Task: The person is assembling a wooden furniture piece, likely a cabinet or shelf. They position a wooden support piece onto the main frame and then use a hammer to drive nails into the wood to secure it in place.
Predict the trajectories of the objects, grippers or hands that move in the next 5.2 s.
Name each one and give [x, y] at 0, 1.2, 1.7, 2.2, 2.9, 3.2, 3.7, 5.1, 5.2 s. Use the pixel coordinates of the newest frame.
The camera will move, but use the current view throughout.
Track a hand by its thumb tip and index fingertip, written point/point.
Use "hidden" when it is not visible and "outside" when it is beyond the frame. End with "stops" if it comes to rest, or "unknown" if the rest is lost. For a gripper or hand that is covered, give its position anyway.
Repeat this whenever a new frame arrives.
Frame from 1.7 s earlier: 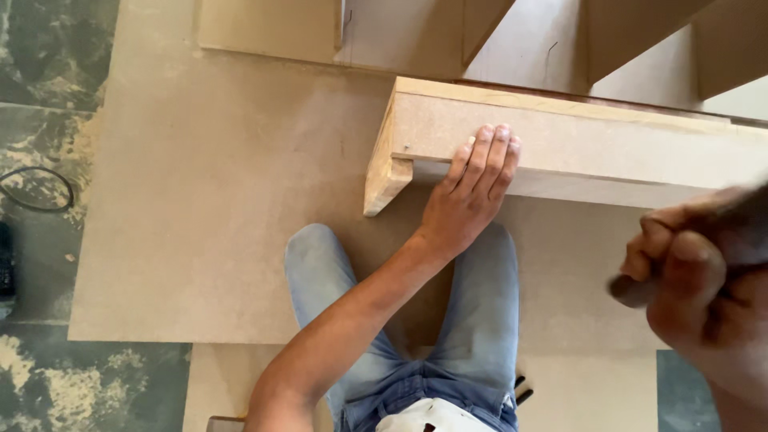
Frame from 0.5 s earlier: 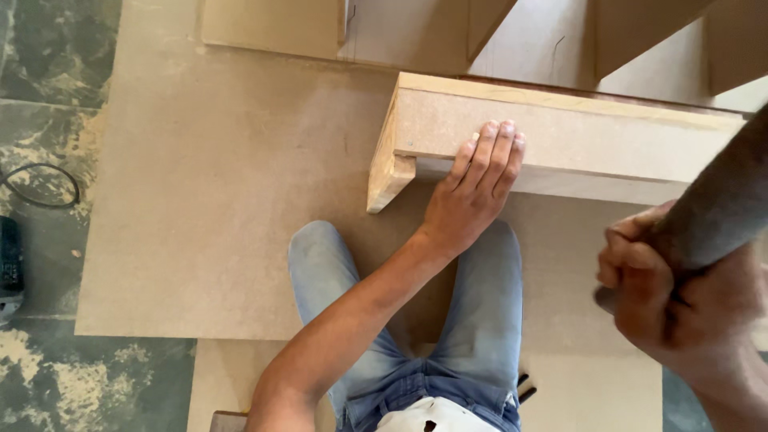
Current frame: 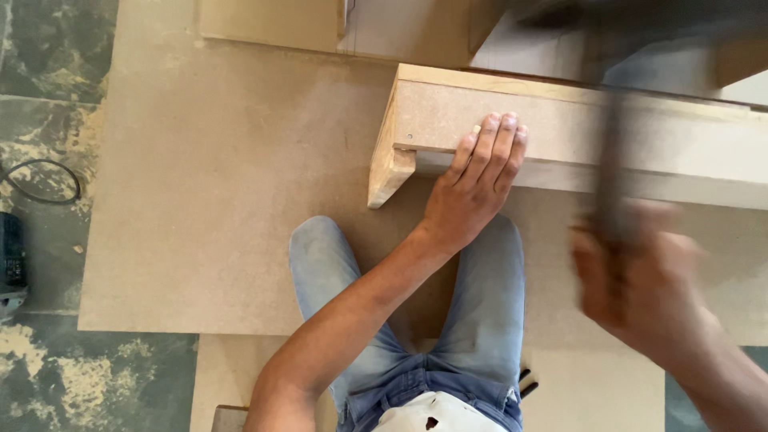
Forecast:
ball-peen hammer with wooden handle: [612, 138] [375, 288] [363, 270] [379, 235] [539, 84] [523, 88] [522, 88] [585, 107] [590, 100]
thin steel nail: hidden hidden hidden hidden [358, 26] [415, 22] [420, 36] stops
left hand: [505, 165]/[518, 130] outside outside unknown
right hand: [560, 238]/[568, 229] [388, 328]/[388, 302] [379, 307]/[379, 300] [390, 270]/[383, 256] [522, 130]/[511, 111] [508, 123]/[500, 110] [506, 122]/[496, 106] [577, 163]/[599, 161] [583, 163]/[609, 160]

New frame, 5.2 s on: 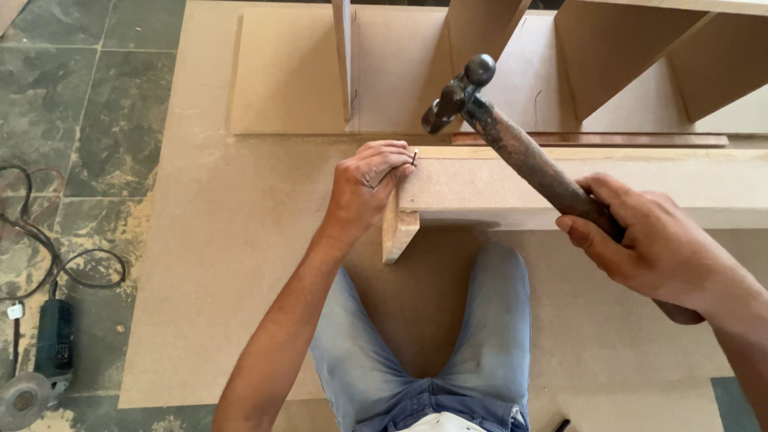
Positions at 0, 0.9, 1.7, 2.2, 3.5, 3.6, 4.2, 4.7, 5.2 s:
ball-peen hammer with wooden handle: [546, 180] [537, 175] [540, 157] [516, 188] [531, 170] [595, 138] [512, 183] [645, 128] [498, 208]
thin steel nail: [414, 157] [416, 160] [414, 165] [411, 169] [405, 171] stops
left hand: [412, 170]/[409, 159] [412, 173]/[412, 163] [411, 177]/[411, 168] [409, 178]/[409, 171] [403, 184]/[403, 176] stops
right hand: [556, 227]/[577, 221] [560, 214]/[581, 201] [572, 220]/[586, 207] [558, 228]/[582, 218] [562, 240]/[593, 233] [572, 238]/[604, 233] [546, 237]/[572, 223] [580, 240]/[598, 238] [542, 256]/[563, 236]

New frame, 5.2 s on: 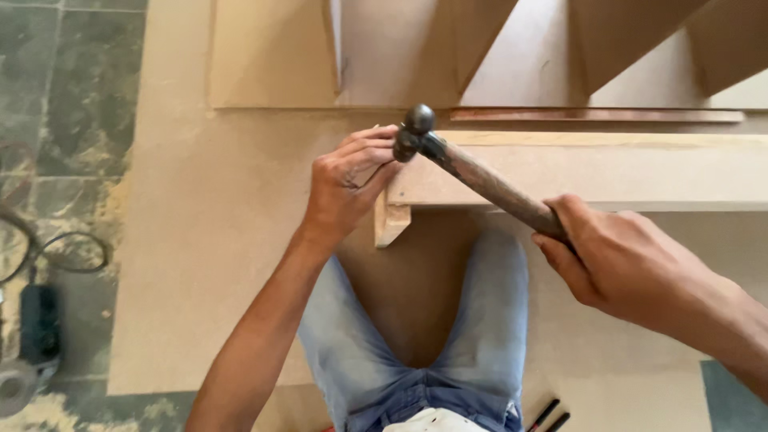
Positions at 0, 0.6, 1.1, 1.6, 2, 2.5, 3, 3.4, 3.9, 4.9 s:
ball-peen hammer with wooden handle: [504, 194] [625, 135] [484, 187] [529, 76] [542, 63] [510, 92] [458, 166] [482, 158] [668, 85] [458, 172]
thin steel nail: [404, 156] [403, 158] [384, 144] [364, 130] stops
left hand: [400, 164]/[401, 153] [398, 162]/[401, 154] [346, 159]/[361, 117] [393, 174]/[349, 118] [386, 169]/[345, 118] [382, 173]/[341, 125] [384, 175]/[343, 126] [389, 180]/[349, 129] stops
right hand: [548, 250]/[571, 229] [583, 232]/[597, 218] [538, 251]/[559, 231] [542, 167]/[565, 162] [538, 161]/[565, 150] [513, 178]/[529, 177] [511, 204]/[527, 187] [525, 208]/[545, 201] [564, 181]/[575, 176] [490, 211]/[514, 202]

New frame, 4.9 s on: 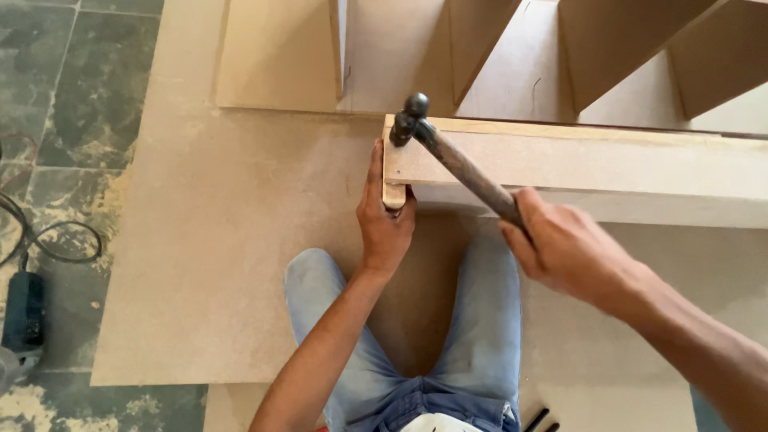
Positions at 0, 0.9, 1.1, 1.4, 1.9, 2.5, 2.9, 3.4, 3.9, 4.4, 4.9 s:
ball-peen hammer with wooden handle: [476, 182] [471, 177] [509, 140] [470, 172] [474, 172] [504, 179] [495, 181] [460, 162] [468, 157] [462, 187] [333, 257]
left hand: [405, 189]/[376, 143] [405, 192]/[375, 144] [404, 190]/[375, 142] [406, 190]/[376, 142] [407, 191]/[376, 142] [381, 137]/[391, 111] [408, 189]/[380, 136] [402, 190]/[373, 138] [403, 188]/[372, 139] [381, 215]/[364, 185] outside
right hand: [506, 218]/[527, 211] [496, 222]/[516, 215] [523, 205]/[540, 193] [498, 216]/[509, 185] [506, 219]/[497, 154] [521, 226]/[516, 158] [510, 225]/[501, 158] [493, 213]/[473, 150] [502, 207]/[482, 140] [462, 237]/[475, 194] [350, 299]/[363, 295]

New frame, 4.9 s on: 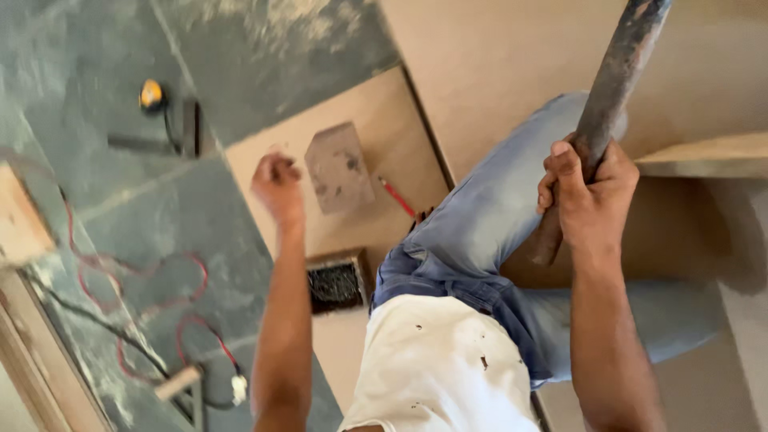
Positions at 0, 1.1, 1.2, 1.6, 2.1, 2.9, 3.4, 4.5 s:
ball-peen hammer with wooden handle: [606, 102] outside outside outside outside outside outside outside
small wooden box of nails: [335, 283] hidden hidden [591, 125] outside outside outside outside
left hand: [283, 159]/[289, 158] [467, 140]/[442, 154] [499, 131]/[466, 148] [593, 141]/[544, 157] [595, 402]/[581, 392] outside outside outside
right hand: [558, 143]/[560, 158] [724, 262]/[701, 279] outside/[756, 361] outside outside outside outside outside

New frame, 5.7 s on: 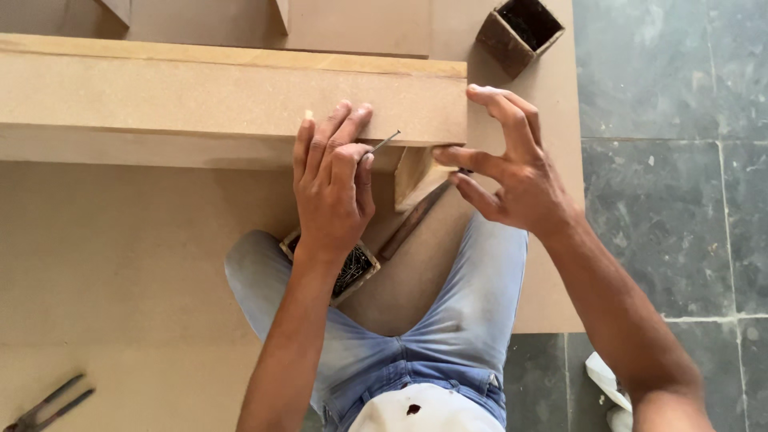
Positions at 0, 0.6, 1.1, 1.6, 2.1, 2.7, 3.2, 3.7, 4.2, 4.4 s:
ball-peen hammer with wooden handle: [414, 220] [414, 220] [414, 220] [414, 220] [414, 220] [424, 203] [506, 159] [571, 173] [644, 167] [592, 181]
thin steel nail: [383, 143] [378, 138] [376, 134] [384, 148] [386, 139] [447, 164] [432, 130] stops
left hand: [364, 152]/[363, 157] [360, 143]/[358, 152] [358, 140]/[356, 148] [365, 152]/[363, 157] [364, 148]/[364, 149] [419, 162]/[426, 146] [430, 144]/[429, 129] [425, 141]/[424, 129] stops
right hand: [451, 178]/[440, 156] [466, 178]/[496, 145] [465, 214]/[433, 187] [358, 158]/[364, 128] [353, 189]/[360, 170] [403, 206]/[432, 199] [485, 190]/[488, 185] [578, 247]/[589, 213] [659, 251]/[674, 205] [632, 251]/[647, 205]

